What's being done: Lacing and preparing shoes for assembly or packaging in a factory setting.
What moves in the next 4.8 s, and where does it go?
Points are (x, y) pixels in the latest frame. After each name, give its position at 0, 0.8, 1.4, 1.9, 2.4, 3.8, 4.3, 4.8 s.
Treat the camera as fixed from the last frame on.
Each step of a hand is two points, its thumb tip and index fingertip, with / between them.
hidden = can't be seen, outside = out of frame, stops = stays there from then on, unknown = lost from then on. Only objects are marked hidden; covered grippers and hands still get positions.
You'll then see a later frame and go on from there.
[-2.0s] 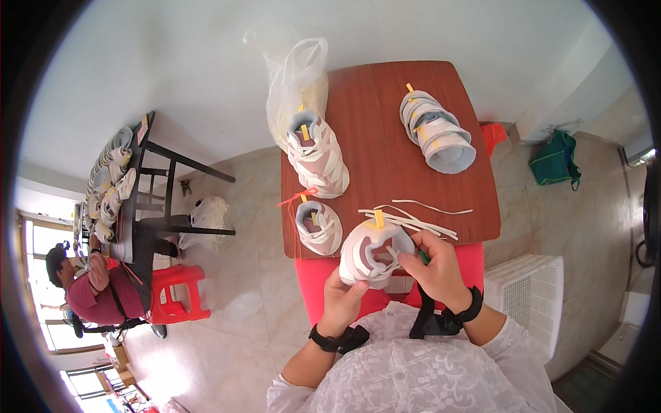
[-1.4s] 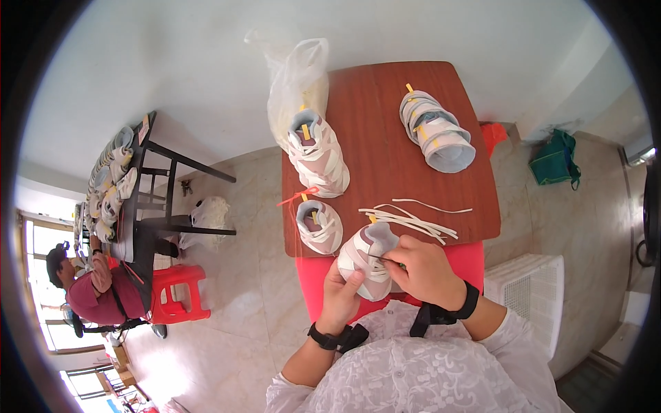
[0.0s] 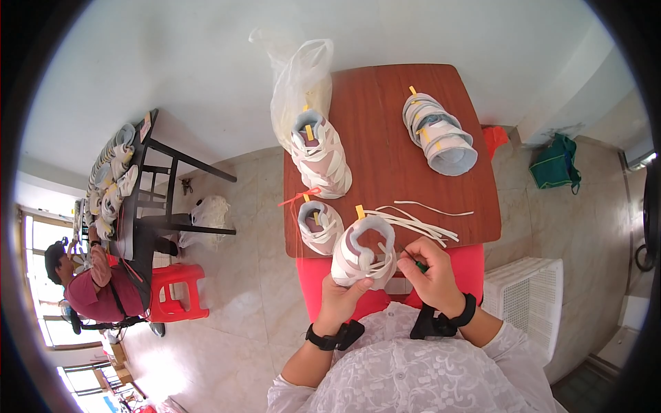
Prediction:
white and pink laced shoe upper: (364, 253) (361, 268) (373, 263) (365, 277) (373, 286) (359, 291) (365, 293) (382, 240)
green-handled lacing awl: (419, 265) (409, 285) (400, 301) (391, 302) hidden (409, 291) (406, 297) (394, 271)
left hand: (370, 280)/(366, 260) (373, 288)/(360, 253) (376, 306)/(365, 267) (376, 301)/(378, 267) (382, 314)/(386, 274) (376, 324)/(382, 282) (384, 321)/(391, 276) (364, 254)/(354, 229)
right hand: (398, 265)/(406, 257) (373, 301)/(369, 286) (396, 292)/(396, 281) (395, 301)/(393, 287) (400, 302)/(401, 293) (394, 319)/(383, 299) (395, 322)/(387, 301) (385, 273)/(393, 266)

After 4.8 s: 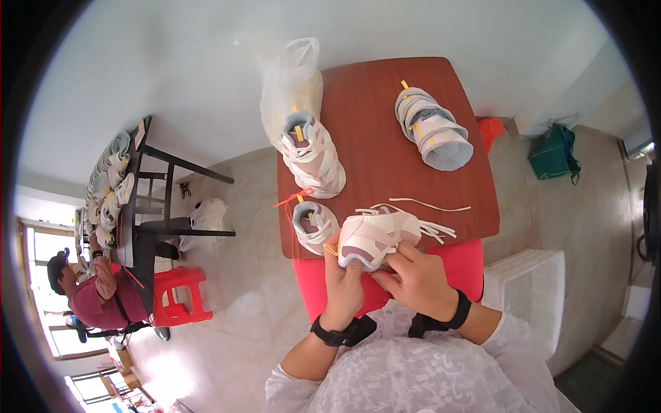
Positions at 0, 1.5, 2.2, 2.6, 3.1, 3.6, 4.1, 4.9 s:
white and pink laced shoe upper: (376, 240) (388, 236) (391, 238) (391, 246) (381, 232) (398, 270) (400, 261) (391, 258)
green-handled lacing awl: (388, 271) (408, 247) (420, 234) (419, 238) (413, 257) (412, 250) (449, 236) (445, 229)
left hand: (358, 254)/(347, 229) (371, 250)/(367, 242) (370, 254)/(370, 237) (373, 250)/(378, 237) (373, 237)/(369, 225) (379, 257)/(372, 226) (364, 253)/(378, 241) (363, 252)/(367, 239)
right hand: (380, 273)/(387, 266) (385, 254)/(396, 239) (395, 235)/(407, 208) (395, 243)/(398, 216) (394, 262)/(401, 237) (407, 254)/(405, 245) (418, 250)/(416, 228) (417, 240)/(425, 208)

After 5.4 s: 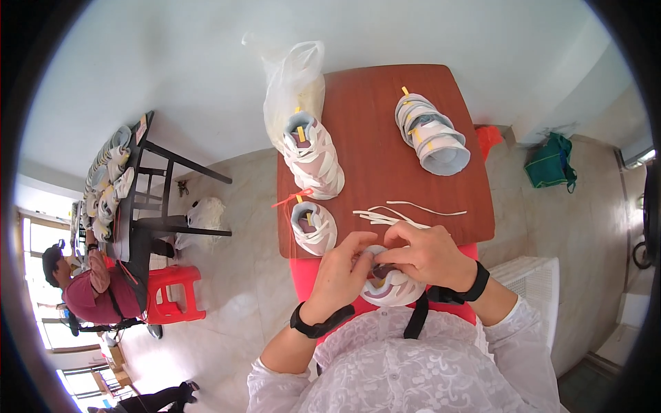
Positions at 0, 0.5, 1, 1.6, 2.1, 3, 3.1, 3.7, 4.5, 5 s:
white and pink laced shoe upper: (390, 280) (390, 280) (391, 282) (396, 281) (405, 280) (396, 273) (396, 273) (398, 284) (387, 251) (390, 252)
green-handled lacing awl: (431, 240) (417, 250) (404, 260) (404, 249) (410, 242) (397, 242) (398, 242) (407, 248) (433, 235) (420, 239)
left hand: (368, 256)/(374, 244) (364, 252)/(368, 243) (369, 253)/(367, 244) (377, 268)/(374, 263) (384, 264)/(383, 257) (373, 256)/(371, 251) (373, 257)/(372, 251) (378, 260)/(378, 250) (362, 251)/(367, 242) (355, 259)/(354, 257)
right hand: (393, 267)/(387, 261) (391, 267)/(388, 260) (393, 267)/(394, 261) (396, 262)/(399, 256) (396, 260)/(401, 255) (388, 253)/(390, 244) (389, 253)/(390, 243) (396, 256)/(393, 251) (406, 245)/(410, 228) (413, 246)/(393, 235)

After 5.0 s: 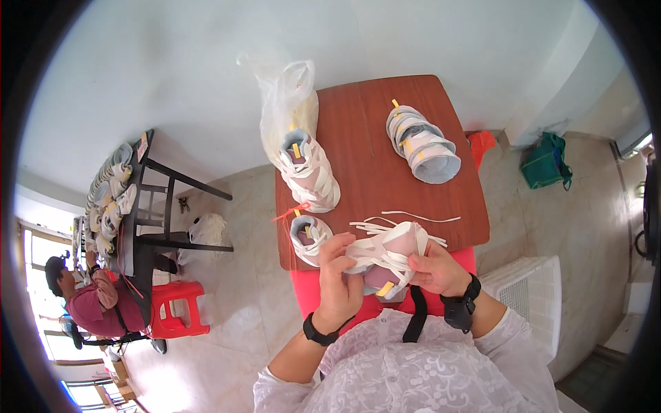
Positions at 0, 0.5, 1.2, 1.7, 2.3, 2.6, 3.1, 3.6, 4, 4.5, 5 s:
white and pink laced shoe upper: (385, 259) (367, 264) (317, 192) (306, 160) (305, 171) (244, 178) (250, 211) (314, 222) (338, 225) (339, 226) (335, 230)
green-handled lacing awl: (414, 246) (403, 250) (380, 202) (351, 158) (345, 163) (355, 169) (371, 179) (375, 219) (376, 222) (381, 221) (389, 240)
left hand: (353, 267)/(351, 265) (360, 265)/(357, 238) (316, 213)/(301, 192) (283, 168)/(289, 158) (283, 177)/(288, 166) (224, 196)/(230, 175) (223, 228)/(232, 206) (283, 230)/(295, 208) (315, 234)/(320, 213) (324, 243)/(319, 219) (326, 241)/(320, 220)
right hand: (407, 253)/(388, 243) (389, 259)/(382, 255) (358, 199)/(354, 187) (329, 163)/(334, 151) (325, 169)/(332, 163) (360, 136)/(361, 153) (361, 185)/(358, 192) (354, 230)/(355, 218) (350, 229)/(363, 200) (365, 223)/(362, 212) (374, 239)/(374, 234)

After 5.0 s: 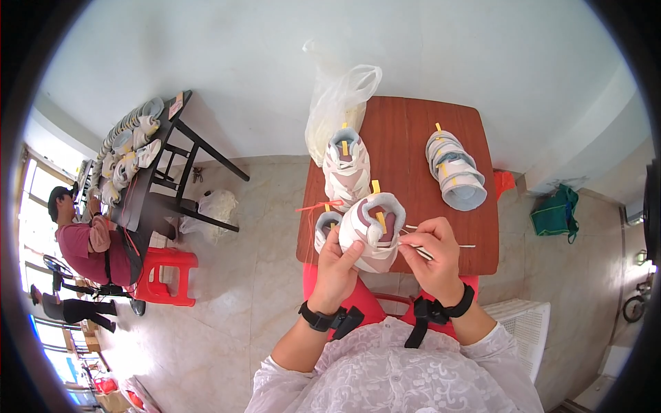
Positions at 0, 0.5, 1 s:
green-handled lacing awl: (419, 251) (386, 258) (391, 268)
left hand: (359, 240)/(356, 219) (367, 245)/(355, 222) (379, 254)/(361, 238)
right hand: (405, 247)/(408, 242) (387, 256)/(389, 250) (392, 264)/(394, 260)

